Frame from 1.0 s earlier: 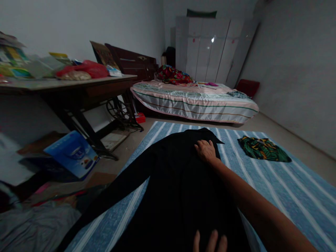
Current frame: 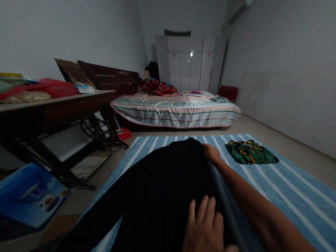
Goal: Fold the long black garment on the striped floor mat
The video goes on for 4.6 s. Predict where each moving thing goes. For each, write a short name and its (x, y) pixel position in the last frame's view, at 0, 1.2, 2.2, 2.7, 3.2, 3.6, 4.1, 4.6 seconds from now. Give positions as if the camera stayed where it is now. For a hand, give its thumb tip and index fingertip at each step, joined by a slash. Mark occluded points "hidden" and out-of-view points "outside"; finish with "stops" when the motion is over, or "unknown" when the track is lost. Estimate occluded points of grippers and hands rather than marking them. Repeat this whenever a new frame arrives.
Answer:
black long-sleeved garment: (171, 196) (175, 204) (179, 236) outside outside outside outside outside
left hand: (232, 245)/(224, 223) (221, 184)/(209, 168) outside unknown
right hand: (206, 149)/(202, 145) (201, 153)/(201, 153) (181, 181)/(179, 177) outside unknown

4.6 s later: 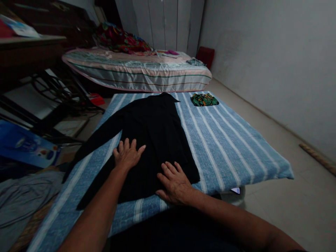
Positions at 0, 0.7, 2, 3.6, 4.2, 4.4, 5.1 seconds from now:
black long-sleeved garment: (151, 140) (151, 140) (151, 140) (138, 140) (142, 138) (142, 139) (147, 141)
left hand: (143, 146)/(134, 141) (143, 150)/(134, 142) (141, 152)/(133, 147) (120, 152)/(117, 152) (121, 144)/(119, 146) (125, 139)/(122, 142) (123, 139)/(122, 140)
right hand: (156, 195)/(157, 176) (156, 198)/(155, 180) (160, 197)/(158, 185) (125, 164)/(127, 151) (121, 168)/(123, 154) (120, 168)/(123, 155) (123, 168)/(124, 155)

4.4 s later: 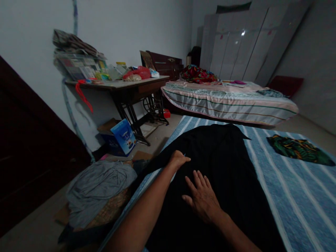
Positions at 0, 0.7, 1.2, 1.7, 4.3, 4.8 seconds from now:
black long-sleeved garment: (213, 174) (216, 177) (216, 179) (216, 182) hidden (224, 177)
left hand: (190, 160)/(186, 162) (187, 159)/(186, 159) (189, 159)/(187, 161) (186, 180)/(178, 176) (196, 212)/(196, 188) (197, 212)/(191, 194)
right hand: (182, 196)/(185, 178) (184, 197)/(187, 179) (186, 200)/(184, 189) (187, 199)/(184, 191) unknown

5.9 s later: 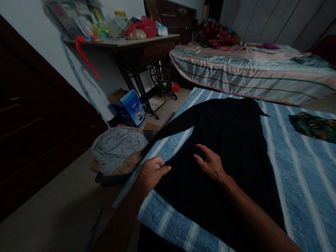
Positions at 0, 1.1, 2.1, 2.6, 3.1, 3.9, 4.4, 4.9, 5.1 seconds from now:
black long-sleeved garment: (226, 150) (216, 145) (208, 142) (208, 142) (208, 142) (208, 142) (208, 142) (208, 142) (209, 140)
left hand: (170, 166)/(162, 168) (181, 172)/(180, 161) (216, 161)/(209, 145) (219, 149)/(213, 135) (215, 147)/(208, 133) (206, 131)/(203, 123) (223, 107)/(220, 102) (223, 107)/(217, 103) (218, 99)/(216, 100)
right hand: (196, 155)/(195, 146) (193, 153)/(189, 149) (261, 180)/(253, 175) (234, 175)/(227, 174) (215, 127)/(211, 125) (208, 122)/(207, 118) stops

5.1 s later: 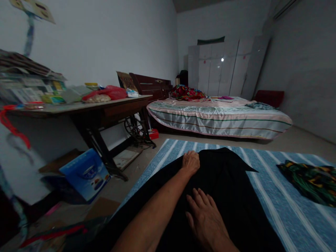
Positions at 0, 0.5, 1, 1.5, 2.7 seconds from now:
black long-sleeved garment: (206, 203) (204, 201) (204, 201) (202, 202) (198, 203)
left hand: (199, 158)/(197, 158) (196, 154)/(193, 153) (198, 158)/(195, 156) (197, 158)/(194, 156) (196, 153)/(194, 152)

